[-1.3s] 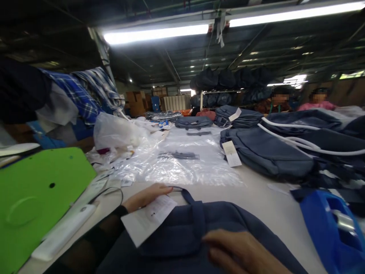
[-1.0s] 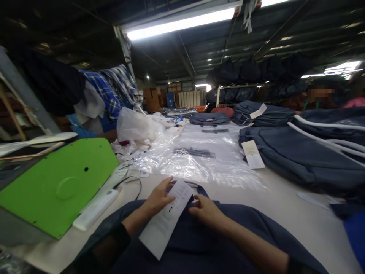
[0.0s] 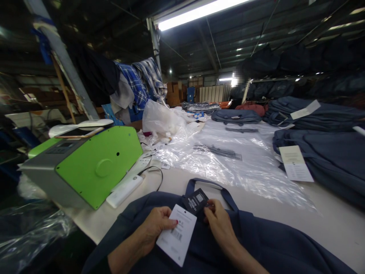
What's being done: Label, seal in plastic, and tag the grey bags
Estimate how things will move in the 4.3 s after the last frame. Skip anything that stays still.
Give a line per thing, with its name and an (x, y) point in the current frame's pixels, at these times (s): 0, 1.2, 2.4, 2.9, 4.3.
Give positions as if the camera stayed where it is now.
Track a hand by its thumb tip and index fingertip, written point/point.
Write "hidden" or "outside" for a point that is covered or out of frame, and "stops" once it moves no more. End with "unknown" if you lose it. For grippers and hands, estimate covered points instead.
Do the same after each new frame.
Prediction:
dark grey bag with handles: (205, 244) (205, 244) (205, 244) (205, 244) (204, 252)
bunch of black and white hang tags: (181, 227) (176, 231) (189, 192) (204, 209) (190, 229)
left hand: (182, 224)/(173, 221) (177, 224)/(173, 220) (199, 202)/(198, 201) (200, 233)/(197, 236) (180, 209)/(176, 212)
right hand: (207, 208)/(205, 204) (188, 235)/(180, 233) (184, 262)/(185, 250) (208, 214)/(202, 208) (191, 215)/(184, 214)

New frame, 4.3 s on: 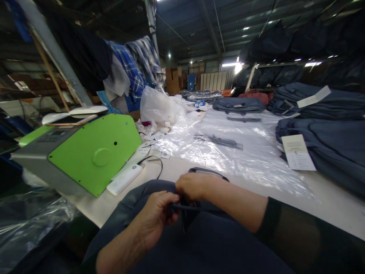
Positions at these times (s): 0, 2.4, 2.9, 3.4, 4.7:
dark grey bag with handles: (202, 237) (211, 237) stops
bunch of black and white hang tags: (189, 216) (197, 242) (192, 247) (190, 243) (181, 229)
left hand: (179, 198)/(174, 200) (200, 227)/(202, 228) (199, 233)/(204, 217) (194, 231)/(203, 216) (181, 232)/(189, 208)

